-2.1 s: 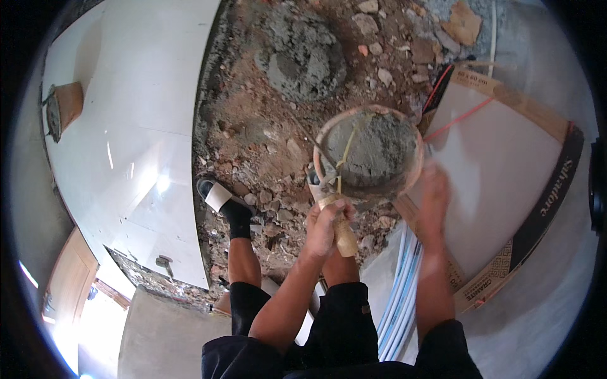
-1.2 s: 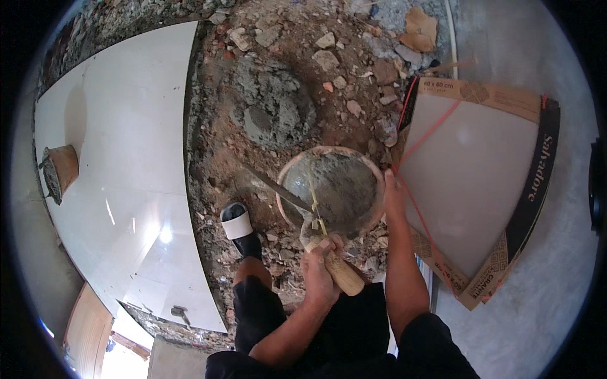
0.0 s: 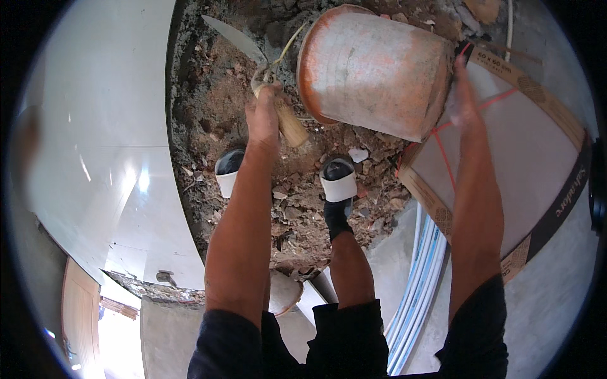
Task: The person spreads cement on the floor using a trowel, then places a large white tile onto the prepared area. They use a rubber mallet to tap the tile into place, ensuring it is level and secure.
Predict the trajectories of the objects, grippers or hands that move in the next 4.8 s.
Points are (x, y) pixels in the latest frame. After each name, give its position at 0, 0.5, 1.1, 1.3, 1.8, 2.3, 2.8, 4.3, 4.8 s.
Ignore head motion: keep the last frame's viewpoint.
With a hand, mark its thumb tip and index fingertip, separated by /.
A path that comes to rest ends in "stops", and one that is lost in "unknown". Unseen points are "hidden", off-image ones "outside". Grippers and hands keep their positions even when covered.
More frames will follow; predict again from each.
trowel with wooden handle: (260, 74) (319, 88) (425, 98) (489, 204) (347, 336) (238, 334) (259, 322) (416, 104) outside
orange cement bucket with yellow handle: (375, 76) (550, 155) (472, 158) (507, 240) outside (217, 365) (201, 341) (218, 343) hidden
left hand: (267, 86)/(277, 86) (343, 106)/(351, 110) (423, 152)/(404, 138) (471, 284)/(457, 251) (385, 355)/(374, 336) (225, 348)/(223, 340) (205, 341)/(206, 337) (262, 321)/(263, 318) (148, 142)/(139, 139)
right hand: (460, 49)/(442, 52) (556, 150)/(539, 135) (481, 159)/(460, 152) (489, 193)/(468, 186) (399, 344)/(393, 307) (264, 347)/(264, 335) (278, 337)/(280, 330) (441, 142)/(457, 128) outside

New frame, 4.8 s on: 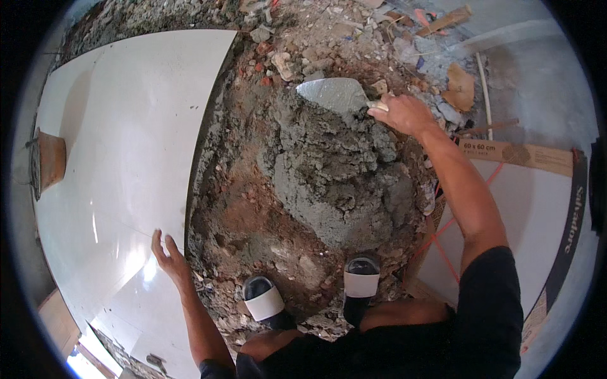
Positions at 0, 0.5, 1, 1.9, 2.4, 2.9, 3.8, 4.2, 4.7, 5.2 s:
trowel with wooden handle: (353, 100) (400, 193) (396, 141) (392, 264) (277, 148) (329, 191) (305, 122) (372, 132) (412, 150) (400, 175)
left hand: (166, 239)/(157, 232) (167, 196)/(143, 195) (167, 195)/(145, 191) (152, 150)/(133, 143) (155, 150)/(135, 143) (156, 151)/(137, 143) (156, 151)/(137, 144) (149, 153)/(132, 145) unknown
right hand: (373, 113)/(391, 107) (418, 218)/(433, 209) (409, 159)/(424, 158) (372, 295)/(377, 292) (259, 166)/(265, 170) (310, 202)/(314, 208) (300, 131)/(318, 140) (371, 152)/(379, 161) (414, 171)/(428, 177) (408, 201)/(426, 198)

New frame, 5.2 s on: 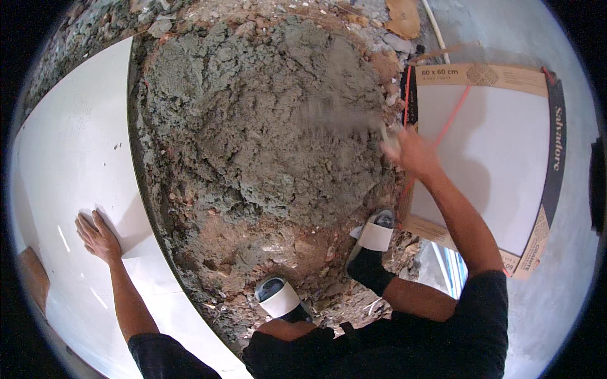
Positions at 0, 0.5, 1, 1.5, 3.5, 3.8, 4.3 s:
trowel with wooden handle: (365, 123) (363, 118) (209, 99) (370, 142) (238, 263) (250, 225) (320, 165)
left hand: (95, 214)/(78, 214) (100, 213)/(81, 215) (102, 212)/(83, 214) (98, 208)/(79, 210) (278, 331)/(269, 328) (276, 335)/(259, 332) (120, 248)/(105, 246)
right hand: (383, 149)/(400, 140) (366, 125)/(365, 134) (203, 102)/(217, 114) (364, 189)/(377, 175) (252, 271)/(267, 256) (285, 234)/(293, 213) (326, 191)/(334, 183)

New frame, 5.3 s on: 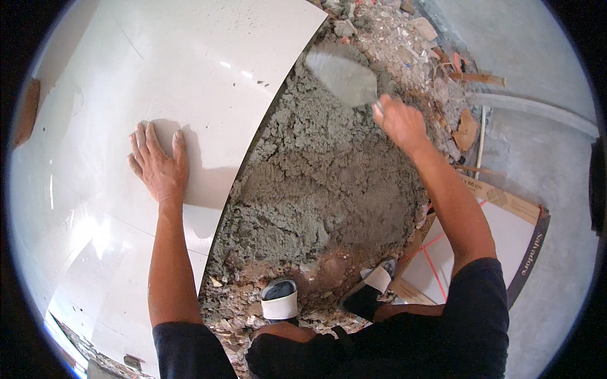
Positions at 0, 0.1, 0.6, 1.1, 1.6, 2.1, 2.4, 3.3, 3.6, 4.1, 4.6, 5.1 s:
trowel with wooden handle: (358, 90) (358, 78) (389, 104) (424, 219) (397, 231) (448, 171) (435, 180) (382, 212) (368, 198) (410, 138) (385, 145) (361, 101)
right hand: (374, 108)/(387, 108) (370, 96)/(382, 98) (405, 124)/(415, 127) (416, 235)/(420, 235) (395, 247)/(395, 242) (449, 194)/(454, 192) (436, 184)/(428, 188) (359, 217)/(365, 219) (348, 200)/(350, 202) (400, 157)/(407, 150) (387, 148)/(376, 153) (362, 103)/(354, 115)

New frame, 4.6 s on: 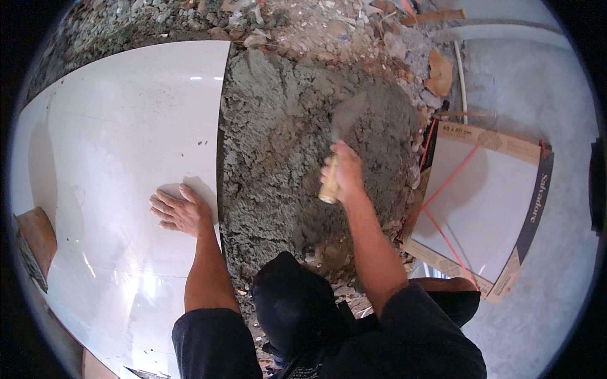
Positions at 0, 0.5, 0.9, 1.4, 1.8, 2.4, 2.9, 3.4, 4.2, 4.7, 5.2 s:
trowel with wooden handle: (339, 137) (291, 115) (278, 104) (360, 138) (273, 104) (327, 108) (360, 123) (394, 132) (393, 110) (351, 89) (312, 126)
right hand: (340, 142)/(333, 147) (290, 120)/(292, 128) (283, 116)/(293, 120) (365, 142)/(359, 152) (278, 110)/(289, 121) (329, 123)/(342, 124) (373, 140)/(383, 139) (402, 150)/(409, 146) (397, 134)/(402, 129) (360, 109)/(364, 99) (337, 145)/(336, 137)

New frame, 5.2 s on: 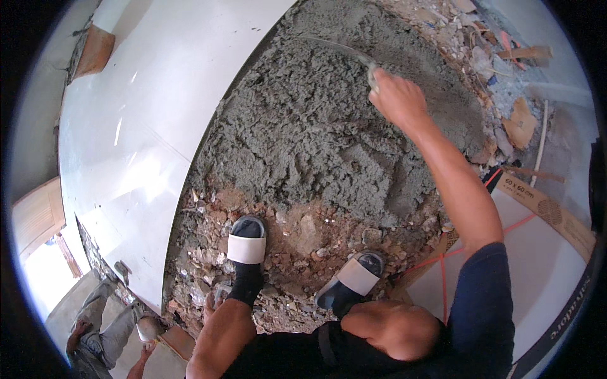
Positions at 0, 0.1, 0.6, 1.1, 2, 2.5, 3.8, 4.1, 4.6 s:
trowel with wooden handle: (358, 59) (336, 77) (380, 169) (435, 166) hidden (98, 347) (128, 313) (130, 304) (147, 332)
orange cement bucket with yellow handle: (92, 52) (92, 52) (92, 52) (92, 52) (92, 52) (92, 52) (92, 48) (85, 53) (80, 163)
left hand: (222, 292)/(212, 284) (224, 295)/(214, 287) (220, 286)/(210, 280) (213, 274)/(205, 264) unknown
right hand: (378, 93)/(381, 86) (362, 102)/(362, 95) (401, 192)/(403, 179) (436, 209)/(443, 197) unknown

